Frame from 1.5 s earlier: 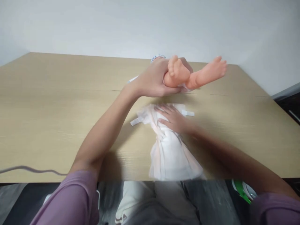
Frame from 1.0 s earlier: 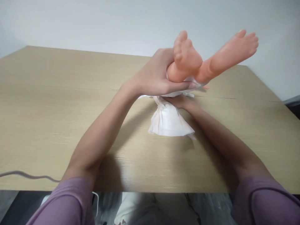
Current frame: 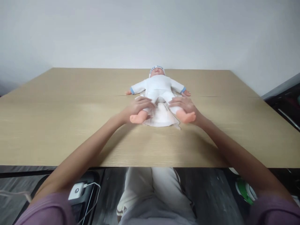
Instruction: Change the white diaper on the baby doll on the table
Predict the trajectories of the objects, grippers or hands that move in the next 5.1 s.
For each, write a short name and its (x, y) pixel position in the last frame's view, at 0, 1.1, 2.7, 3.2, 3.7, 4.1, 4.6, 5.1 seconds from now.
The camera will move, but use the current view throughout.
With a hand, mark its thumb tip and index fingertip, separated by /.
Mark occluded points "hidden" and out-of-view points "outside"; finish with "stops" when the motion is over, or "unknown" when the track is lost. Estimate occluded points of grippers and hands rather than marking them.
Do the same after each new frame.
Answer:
white diaper: (161, 116) (160, 115) (160, 91) (158, 96) (159, 103) (158, 104) (161, 109) (161, 110)
left hand: (152, 117)/(156, 110) (140, 122)/(153, 116) (151, 78)/(150, 79) (151, 84)/(149, 85) unknown
right hand: (176, 113)/(168, 110) (179, 116)/(170, 116) (169, 81)/(167, 84) unknown

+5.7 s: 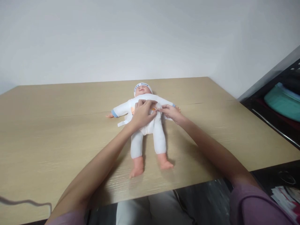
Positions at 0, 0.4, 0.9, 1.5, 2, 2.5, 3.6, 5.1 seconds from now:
white diaper: (149, 125) (149, 125) (149, 125) (148, 123) (144, 121) (145, 120) (149, 125) (148, 121)
left hand: (157, 111)/(157, 104) (157, 111)/(157, 105) (156, 111)/(157, 105) (155, 107)/(155, 102) (148, 101)/(147, 97) (145, 100)/(147, 99) (164, 120)/(159, 109) (126, 121)/(121, 122)
right hand: (156, 108)/(160, 109) (158, 111)/(164, 117) (157, 111)/(161, 113) (155, 107)/(157, 109) (149, 110)/(150, 111) (157, 108)/(158, 109) (166, 108)/(167, 111) (155, 118)/(151, 110)

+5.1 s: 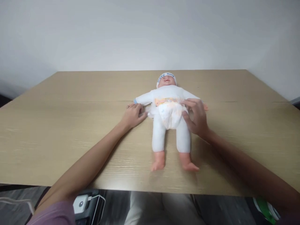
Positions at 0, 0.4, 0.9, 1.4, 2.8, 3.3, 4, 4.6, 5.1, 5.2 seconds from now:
white diaper: (170, 114) (168, 120) (168, 121) (168, 120) (170, 112) (169, 116) (168, 116) (170, 114) stops
left hand: (146, 112)/(141, 113) (144, 113)/(139, 115) (150, 99)/(141, 107) (158, 95)/(152, 105) unknown
right hand: (181, 112)/(178, 103) (154, 106)/(153, 103) (153, 109)/(152, 99) (152, 106)/(152, 95) (166, 87)/(168, 94) (159, 96)/(169, 102) (164, 99)/(167, 100) (175, 129)/(180, 130) (175, 131)/(173, 129) (175, 131)/(173, 129)

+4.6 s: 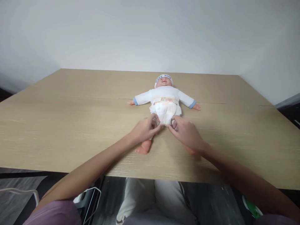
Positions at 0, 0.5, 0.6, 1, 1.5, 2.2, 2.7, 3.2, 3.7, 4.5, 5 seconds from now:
left hand: (164, 125)/(159, 125) (161, 123)/(160, 124) (161, 123)/(160, 122) (162, 123)/(160, 122) (161, 120)/(153, 113) (163, 119)/(163, 118) (163, 117)/(162, 119) (164, 121)/(163, 119) (167, 127)/(165, 119) (162, 120)/(163, 117) (159, 116)/(159, 118)
right hand: (170, 125)/(174, 127) (170, 127)/(168, 126) (170, 127)/(167, 125) (168, 128)/(170, 126) (173, 121)/(178, 119) (170, 122)/(173, 124) (169, 121)/(170, 123) (167, 125)/(169, 122) (166, 123)/(169, 124) (169, 121)/(169, 122) (174, 124)/(175, 122)

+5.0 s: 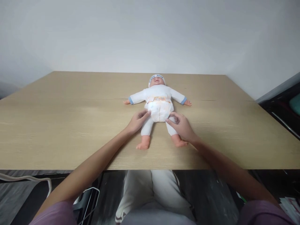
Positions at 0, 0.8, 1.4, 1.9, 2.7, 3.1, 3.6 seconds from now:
baby doll in white outfit: (158, 94) (158, 95) (158, 96) (169, 157) outside outside outside
white diaper: (159, 110) (161, 112) (161, 112) (192, 177) (189, 220) outside outside
left hand: (152, 111)/(153, 114) (144, 100)/(140, 94) (143, 101)/(139, 94) (145, 177)/(130, 160) outside/(136, 224) outside outside
right hand: (167, 119)/(168, 117) (172, 98)/(173, 92) (172, 98)/(174, 95) (181, 135)/(179, 124) (186, 211)/(181, 205) (182, 214)/(182, 209) (186, 214)/(186, 208)

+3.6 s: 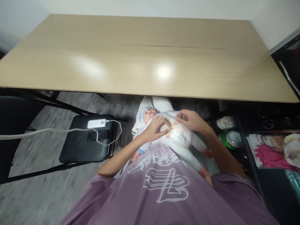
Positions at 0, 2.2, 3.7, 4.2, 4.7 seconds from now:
white diaper: (180, 134) hidden hidden hidden (163, 102)
left hand: (171, 129)/(171, 128) (185, 130)/(190, 121) (182, 148)/(186, 142) stops

